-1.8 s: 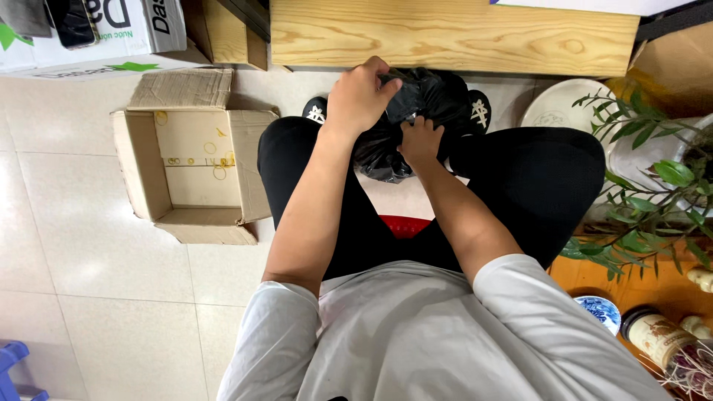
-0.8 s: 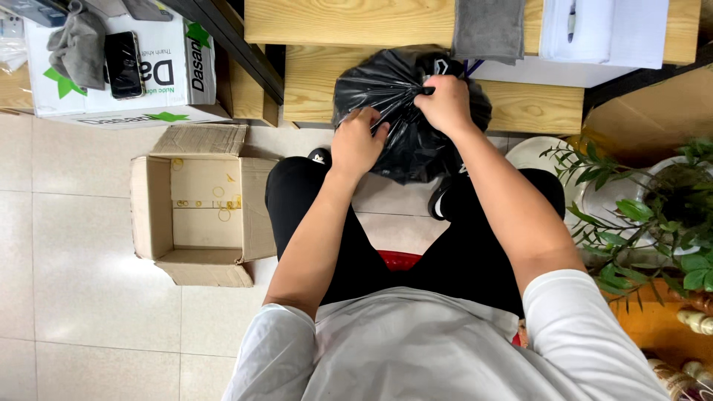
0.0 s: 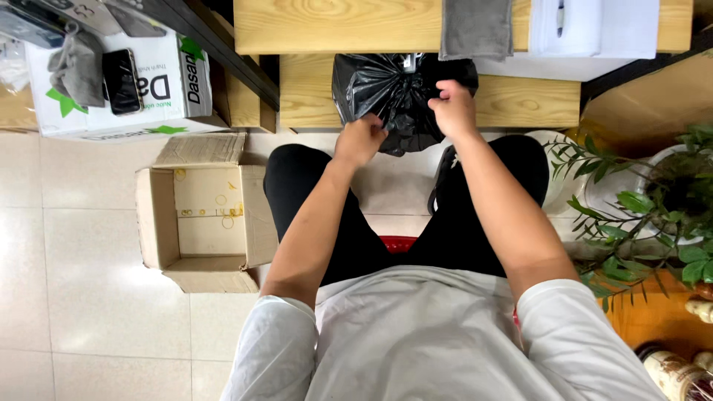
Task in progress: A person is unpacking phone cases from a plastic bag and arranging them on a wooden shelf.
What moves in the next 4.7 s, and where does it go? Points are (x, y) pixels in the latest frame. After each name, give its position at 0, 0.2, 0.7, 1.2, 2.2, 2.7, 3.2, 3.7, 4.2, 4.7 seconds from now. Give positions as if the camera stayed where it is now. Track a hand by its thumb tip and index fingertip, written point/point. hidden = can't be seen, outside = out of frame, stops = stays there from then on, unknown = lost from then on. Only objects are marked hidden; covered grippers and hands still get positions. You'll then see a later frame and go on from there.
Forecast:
left hand: (384, 132)/(381, 126) (390, 132)/(387, 127) (398, 105)/(396, 95) (406, 89)/(396, 88) (393, 99)/(390, 95) (392, 97)/(386, 99) (395, 94)/(390, 98) (391, 98)/(387, 108) (397, 103)/(395, 106) (406, 104)/(396, 100)
right hand: (431, 101)/(439, 85) (420, 118)/(425, 103) (416, 86)/(412, 83) (412, 83)/(409, 83) (399, 91)/(396, 86) (395, 92)/(394, 90) (395, 90)/(399, 94) (393, 95)/(398, 96) (405, 95)/(405, 103) (402, 98)/(404, 103)

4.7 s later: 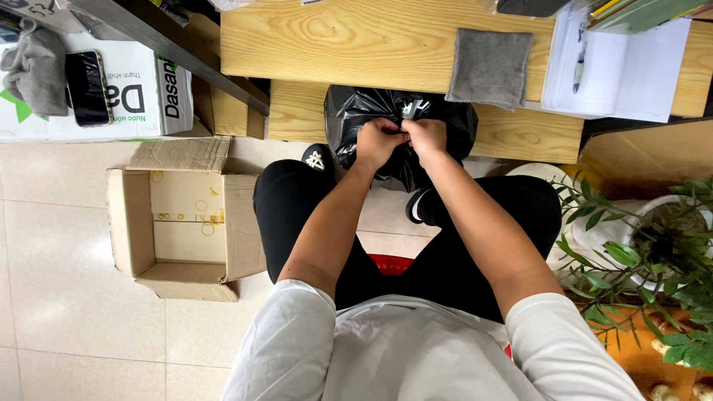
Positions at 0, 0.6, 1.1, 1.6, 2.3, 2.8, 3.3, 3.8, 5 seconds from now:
right hand: (404, 126)/(405, 130) (403, 127)/(401, 130) (405, 120)/(407, 124) (409, 127)/(408, 129) (408, 129)/(410, 127) (409, 132)/(407, 124) (404, 134)/(409, 127) (400, 138)/(405, 135) (414, 122)/(419, 114)

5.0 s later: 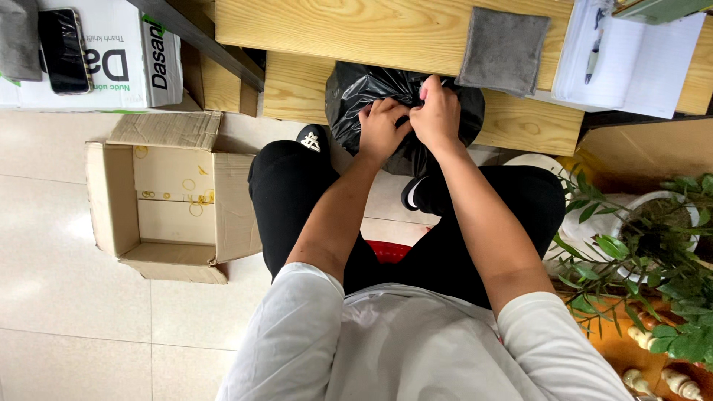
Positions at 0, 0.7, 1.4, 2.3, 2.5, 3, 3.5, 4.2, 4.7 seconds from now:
black plastic bag: (402, 113) (405, 112) (410, 115) (414, 121) (417, 122) stops
left hand: (411, 123)/(408, 116) (412, 133)/(409, 118) (412, 116)/(433, 112) (413, 114)/(413, 107) (417, 113)/(430, 102) (417, 118)/(419, 110) (420, 115)/(424, 105) (420, 105)/(418, 103) (416, 96)/(416, 92)
right hand: (420, 106)/(426, 97) (413, 115)/(418, 93) (436, 121)/(440, 99) (419, 133)/(423, 132) (420, 130)/(426, 129) (421, 135)/(428, 132) (426, 133)/(427, 138) (412, 135)/(426, 127) (423, 128)/(431, 124)

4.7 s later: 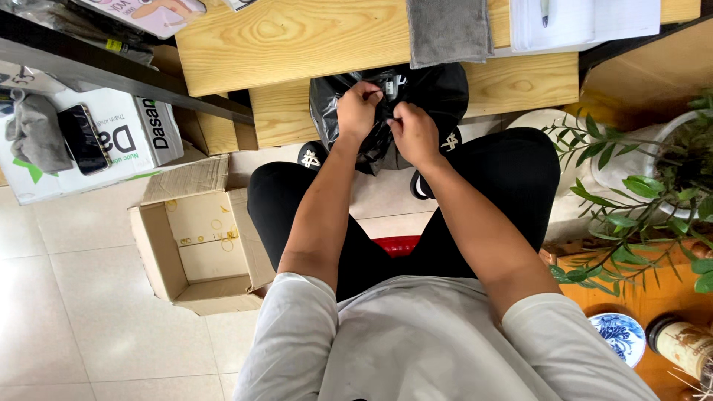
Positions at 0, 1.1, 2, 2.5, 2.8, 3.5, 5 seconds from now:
black plastic bag: (387, 111) (385, 117) (386, 121) (383, 125) (375, 132) (379, 136) (391, 189)
left hand: (379, 93)/(379, 88) (339, 99)/(344, 91) (348, 138)/(353, 137) (301, 130)/(308, 114) (313, 130)/(308, 105) (316, 129)/(313, 110) (345, 171)/(340, 158)
right hand: (391, 121)/(396, 115) (432, 121)/(422, 115) (416, 134)/(414, 114) (439, 140)/(442, 131) (427, 140)/(417, 118) (448, 129)/(460, 94) (454, 154)/(466, 141)

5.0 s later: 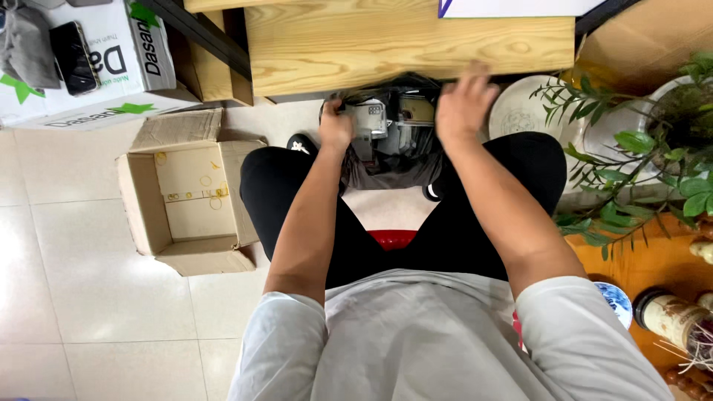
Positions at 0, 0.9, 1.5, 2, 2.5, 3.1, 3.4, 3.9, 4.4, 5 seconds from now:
pale blue SPACE phone case box: hidden hidden (384, 92) (348, 44) outside outside outside outside stops
left hand: (343, 115)/(338, 103) (375, 95)/(359, 103) (367, 103)/(352, 94) (349, 82)/(343, 59) (278, 34)/(259, 22) (233, 8)/(225, 15) (225, 17)/(209, 24) (380, 164)/(382, 128) (356, 142)/(356, 143) (357, 144)/(351, 137)
right hand: (452, 91)/(465, 78) (401, 114)/(404, 116) (409, 104)/(404, 98) (364, 110)/(359, 97) (376, 104)/(370, 103) (374, 134)/(375, 134) (373, 143)/(377, 132) (393, 126)/(410, 114) (384, 130)/(388, 132) (399, 103)/(405, 100)

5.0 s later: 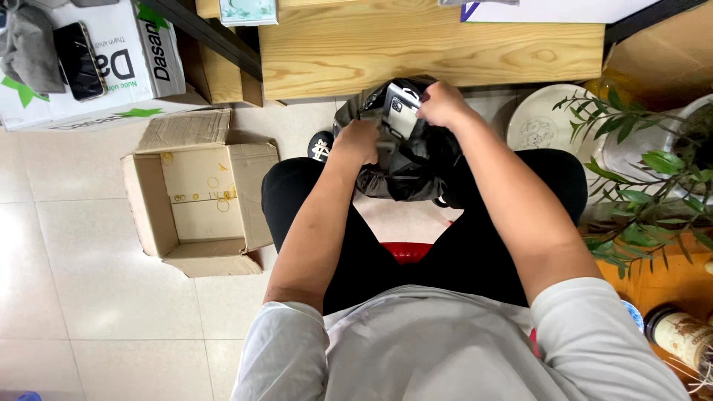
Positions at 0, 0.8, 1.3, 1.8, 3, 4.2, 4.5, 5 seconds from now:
cream phone case in clear packaging: (401, 110) (406, 61) (367, 46) (381, 30) outside (298, 16) stops
left hand: (371, 156)/(365, 147) (377, 73)/(379, 69) (348, 63)/(345, 51) (368, 73)/(362, 65) (304, 28)/(301, 28) (363, 43)/(342, 31) (373, 186)/(370, 171) (372, 176)/(373, 163)
right hand: (416, 113)/(422, 109) (444, 51)/(429, 54) (399, 103)/(391, 82) (401, 85)/(399, 64) (402, 90)/(396, 87) (410, 161)/(396, 162) (457, 142)/(456, 144) (381, 165)/(380, 141)

